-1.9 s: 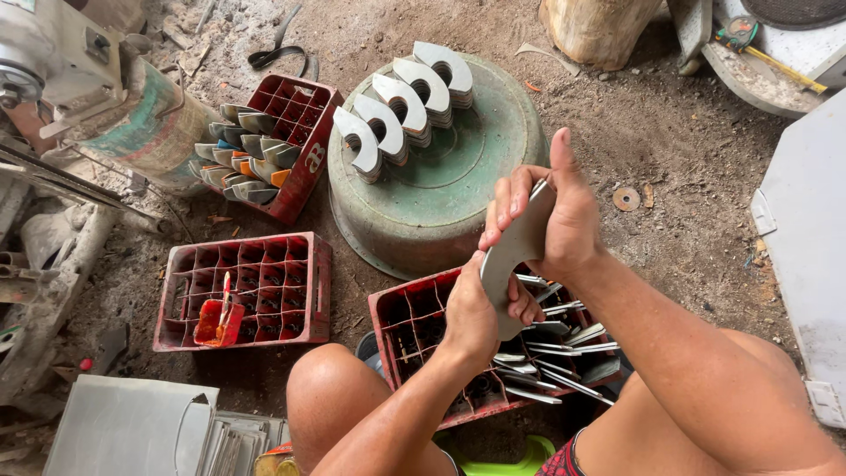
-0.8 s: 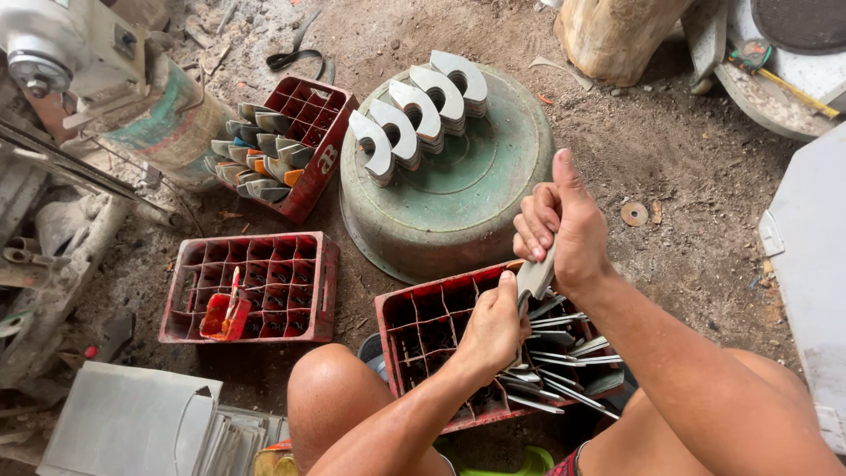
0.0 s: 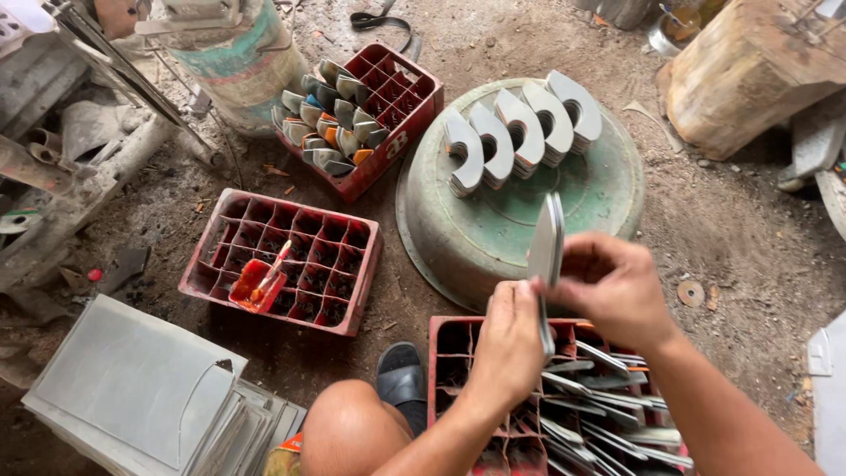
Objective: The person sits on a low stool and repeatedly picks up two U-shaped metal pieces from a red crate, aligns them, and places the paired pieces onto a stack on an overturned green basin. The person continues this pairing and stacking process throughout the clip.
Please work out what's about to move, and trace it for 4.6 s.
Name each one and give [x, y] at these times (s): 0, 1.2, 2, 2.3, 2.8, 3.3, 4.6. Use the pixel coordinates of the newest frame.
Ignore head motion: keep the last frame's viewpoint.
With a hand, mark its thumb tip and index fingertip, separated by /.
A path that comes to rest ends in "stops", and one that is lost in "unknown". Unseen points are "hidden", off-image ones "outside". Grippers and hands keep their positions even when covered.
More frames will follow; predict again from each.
bunch of U-shaped metal plates: [546, 271] [489, 131] [498, 138] stops
pair of U-shaped metal plates: hidden hidden hidden hidden hidden [573, 389] [585, 368]
left hand: [522, 282]/[536, 294] [572, 369]/[538, 360] [563, 365]/[534, 346] [547, 341]/[533, 324] [520, 364]/[532, 359] [553, 381]/[563, 374] [563, 388]/[583, 380]
right hand: [544, 287]/[547, 258] [490, 135]/[496, 124] [507, 128]/[516, 122] [579, 168]/[588, 166] [667, 307]/[673, 300] [602, 383]/[597, 352] [603, 362]/[598, 349]

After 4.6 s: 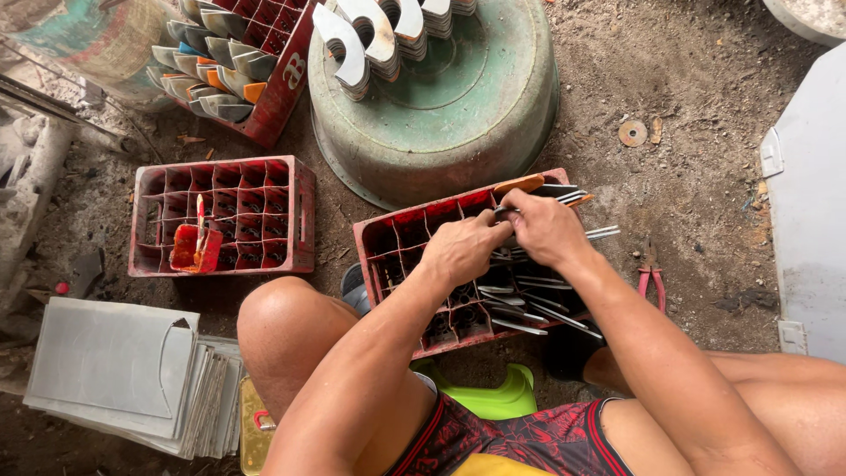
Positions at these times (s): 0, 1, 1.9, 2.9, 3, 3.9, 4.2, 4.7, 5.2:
pair of U-shaped metal plates: [500, 225] [464, 193] [471, 186] [490, 193] [489, 193] [495, 200] [501, 208] [497, 195] [493, 191]
left hand: [484, 248]/[500, 236] [468, 203]/[466, 145] [475, 198]/[461, 159] [495, 202]/[484, 169] [493, 201]/[482, 169] [505, 205]/[523, 208] [503, 206]/[524, 206] [500, 206]/[510, 191] [491, 194]/[505, 192]
right hand: [510, 212]/[506, 203] [516, 206]/[519, 202] [529, 199]/[531, 189] [528, 135]/[521, 114] [520, 133]/[507, 118] [502, 206]/[494, 88] [495, 199]/[492, 104] [503, 171]/[484, 127] [496, 158]/[486, 125]

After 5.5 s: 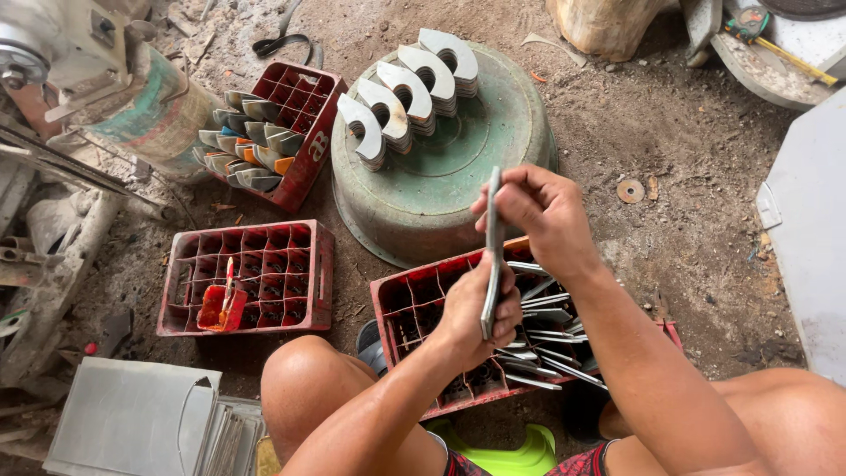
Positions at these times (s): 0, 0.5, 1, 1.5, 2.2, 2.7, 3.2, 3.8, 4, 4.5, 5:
pair of U-shaped metal plates: [493, 251] [524, 269] [453, 246] [442, 234] [450, 232] [458, 224] [435, 228] [491, 254] [491, 255] [491, 259] [493, 274]
U-shaped metal plate: hidden hidden [530, 286] [507, 285] [498, 277] [503, 240] [564, 242] [500, 254] [500, 255] [497, 259] [497, 274]
left hand: [485, 248]/[506, 286] [509, 269]/[516, 311] [440, 228]/[471, 239] [444, 239]/[455, 222] [455, 235]/[459, 222] [471, 238]/[478, 228] [446, 225]/[460, 218] [497, 255]/[504, 238] [497, 255]/[503, 236] [503, 259]/[508, 245] [505, 265]/[515, 257]
right hand: [502, 191]/[489, 192] [559, 153]/[541, 209] [490, 189]/[488, 196] [515, 286]/[512, 283] [519, 278]/[521, 267] [519, 204]/[519, 188] [591, 184]/[553, 147] [501, 216]/[489, 186] [501, 216]/[489, 187] [491, 216]/[484, 191] [485, 267]/[472, 191]

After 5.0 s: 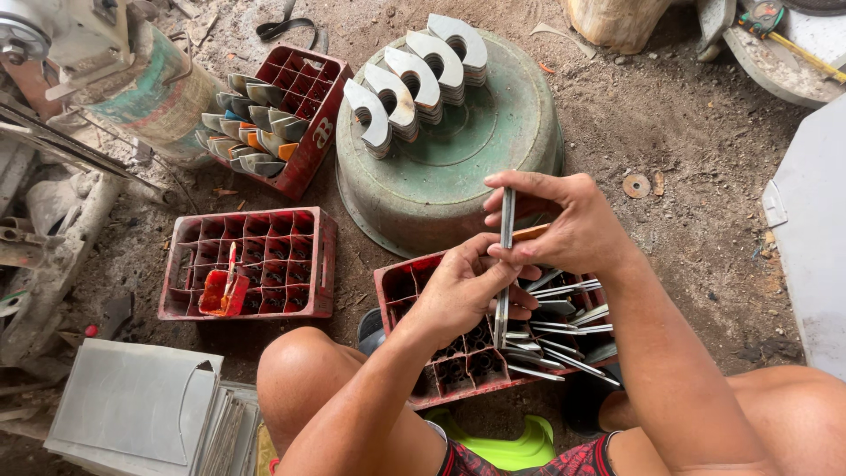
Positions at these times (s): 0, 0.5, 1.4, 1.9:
pair of U-shaped metal plates: [502, 266] [517, 261] [531, 268] [500, 239]
U-shaped metal plate: [508, 266] [524, 263] [535, 269] [502, 239]
left hand: [515, 257]/[525, 250] [526, 268]/[525, 249] [501, 259]/[513, 311] [460, 231]/[501, 258]
right hand: [495, 258]/[485, 181] [594, 150]/[519, 188] [608, 151]/[558, 224] [596, 139]/[536, 181]

